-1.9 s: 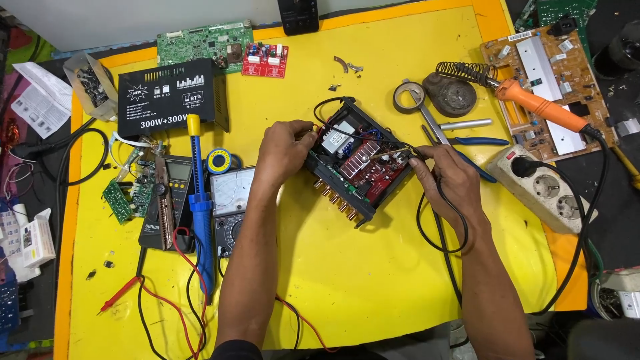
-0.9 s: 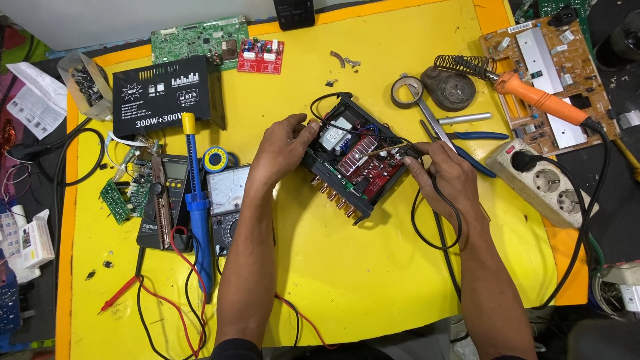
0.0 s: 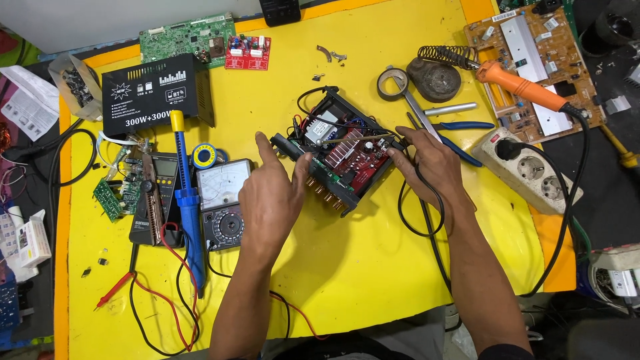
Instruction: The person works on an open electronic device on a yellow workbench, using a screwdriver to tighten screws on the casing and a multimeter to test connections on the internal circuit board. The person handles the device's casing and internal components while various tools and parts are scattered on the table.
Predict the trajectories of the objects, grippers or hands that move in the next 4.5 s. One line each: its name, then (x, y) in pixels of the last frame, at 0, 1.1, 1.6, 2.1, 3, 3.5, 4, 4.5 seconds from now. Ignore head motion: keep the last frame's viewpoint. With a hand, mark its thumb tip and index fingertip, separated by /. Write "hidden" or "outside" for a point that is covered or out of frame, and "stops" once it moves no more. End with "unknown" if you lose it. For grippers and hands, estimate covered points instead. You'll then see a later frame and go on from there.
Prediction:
open black amplifier chassis: (342, 150) (331, 156) stops
black power cord: (423, 233) (418, 252) (419, 252) (416, 253) (417, 251) (425, 254) (434, 237) (431, 249)
left hand: (307, 157)/(260, 140) (308, 167)/(262, 131) (309, 163)/(263, 129) (310, 167)/(258, 136) (311, 164)/(256, 135) (310, 166)/(259, 139) (300, 159)/(253, 140) (273, 152)/(251, 137)
right hand: (393, 150)/(397, 131) (387, 177)/(388, 154) (388, 179)/(386, 151) (380, 177)/(382, 151) (381, 177)/(383, 148) (393, 181)/(387, 148) (400, 152)/(399, 135) (400, 147)/(408, 132)

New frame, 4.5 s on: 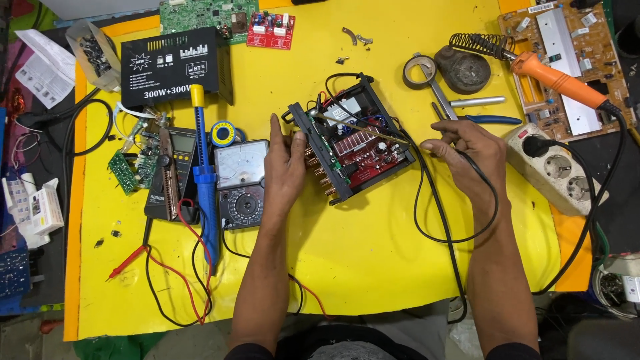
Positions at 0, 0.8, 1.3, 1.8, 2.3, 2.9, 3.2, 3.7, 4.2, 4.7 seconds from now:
open black amplifier chassis: (350, 139) (351, 141) (353, 144) (372, 154) (365, 133) (368, 137) (368, 150) (372, 153) stops
left hand: (294, 133)/(271, 117) (309, 128)/(274, 111) (306, 125)/(277, 113) (295, 135)/(292, 140) (361, 193)/(316, 120) (348, 172)/(317, 129) (359, 178)/(335, 142) (349, 176)/(358, 154) (356, 180)/(370, 159) (359, 178)/(363, 157)
right hand: (425, 136)/(434, 121) (402, 176)/(415, 167) (410, 148)/(413, 152) (428, 108)/(445, 132) (390, 70)/(421, 99) (329, 52)/(338, 29) (309, 42)/(326, 41) outside (439, 63)/(444, 64) (428, 48)/(426, 4)

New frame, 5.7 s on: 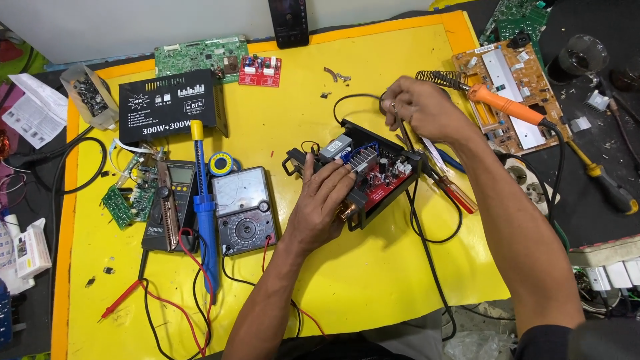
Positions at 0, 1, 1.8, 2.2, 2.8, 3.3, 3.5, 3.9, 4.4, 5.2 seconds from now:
open black amplifier chassis: (362, 172) (362, 171) (356, 167) (348, 164) (346, 160) (343, 158) (344, 159) (344, 160) (342, 152) (338, 147)
small curved metal pieces: (335, 75) (335, 75) (335, 75) (335, 75) (333, 73) (347, 61) (354, 55) (371, 41) (412, 200) (352, 244)
left hand: (349, 199)/(357, 178) (353, 200)/(366, 180) (343, 194)/(329, 165) (334, 190)/(311, 155) (330, 188)/(307, 152) (321, 187)/(303, 150) (321, 186)/(304, 151) (323, 188)/(301, 149) (337, 172)/(303, 148) (331, 140)/(300, 142)
right hand: (387, 106)/(386, 107) (377, 129)/(369, 118) (389, 107)/(380, 98) (351, 84)/(346, 73) (347, 82)/(350, 77) (340, 80)/(337, 70) (339, 82)/(338, 72) (373, 56)/(377, 46) (410, 207)/(420, 203) (358, 249)/(359, 248)

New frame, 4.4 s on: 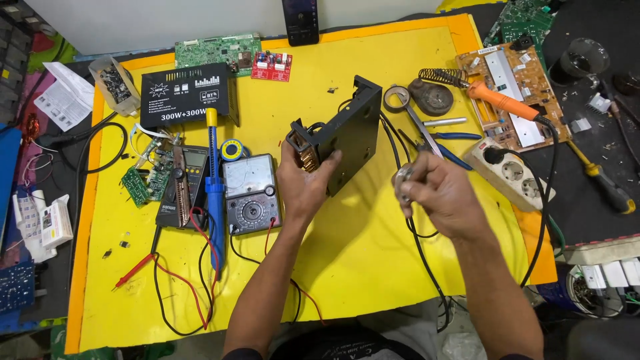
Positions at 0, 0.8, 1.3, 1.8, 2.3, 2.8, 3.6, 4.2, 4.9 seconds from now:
open black amplifier chassis: (342, 137) (338, 134) (329, 134) stops
small curved metal pieces: (403, 180) (350, 228) stops
black power cord: (425, 236) (425, 236) (425, 236) (425, 236) (425, 236) (448, 219) (454, 208) (438, 226) (438, 226)
left hand: (336, 156)/(306, 133) (332, 125)/(304, 130) (317, 121)/(304, 130) (319, 120)/(307, 133) (317, 121)/(293, 135) (317, 125)/(293, 135) (316, 127)/(297, 132) (317, 120)/(289, 134) (342, 154)/(294, 144)
right hand: (402, 188)/(413, 185) (355, 234)/(356, 233) (357, 200)/(356, 198) (348, 173)/(340, 186) (353, 169)/(340, 185) (394, 163)/(385, 160) (365, 114)/(361, 111) (365, 179)/(362, 170) (355, 167)/(342, 150)

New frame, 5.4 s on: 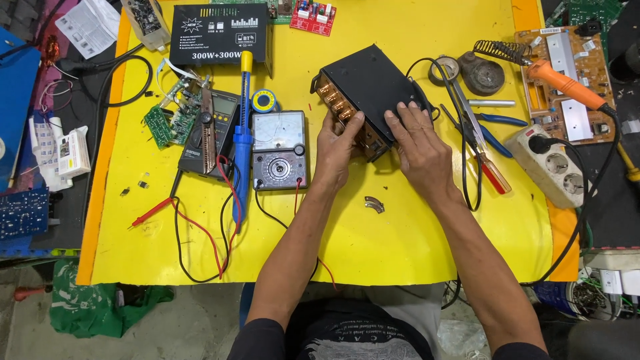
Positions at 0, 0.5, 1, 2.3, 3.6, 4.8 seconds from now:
open black amplifier chassis: (370, 100) (367, 99) (371, 98) (379, 91) (368, 105) (388, 100)
left hand: (369, 107)/(336, 103) (368, 114)/(351, 107) (359, 114)/(350, 107) (386, 151)/(338, 90) (344, 95)/(336, 107) (380, 113)/(354, 103)
right hand: (395, 135)/(385, 115) (394, 136)/(384, 117) (398, 133)/(388, 114) (392, 136)/(384, 114) (398, 148)/(381, 135) (407, 162)/(396, 126)

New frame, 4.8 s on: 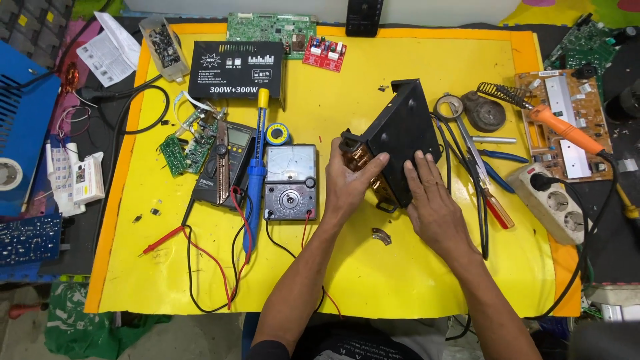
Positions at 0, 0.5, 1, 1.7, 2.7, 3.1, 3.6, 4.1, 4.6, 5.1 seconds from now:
open black amplifier chassis: (396, 142) (432, 159) (445, 174) (452, 175) (455, 175) (456, 178) (453, 180) (451, 180) (451, 174) (452, 173)
left hand: (390, 158)/(365, 145) (405, 196)/(398, 149) (417, 218)/(418, 154) (420, 214)/(426, 163) (425, 214)/(427, 166) (428, 215)/(435, 182) (420, 218)/(430, 195) (419, 215)/(428, 193) (414, 204)/(429, 174) (411, 205)/(432, 163)
right hand: (413, 198)/(404, 166) (415, 198)/(440, 165) (420, 204)/(420, 179) (423, 205)/(417, 186) (425, 204)/(421, 184) (427, 207)/(425, 187) (425, 209)/(422, 196) (421, 208)/(421, 196) (423, 202)/(424, 191) (421, 197)/(420, 182)

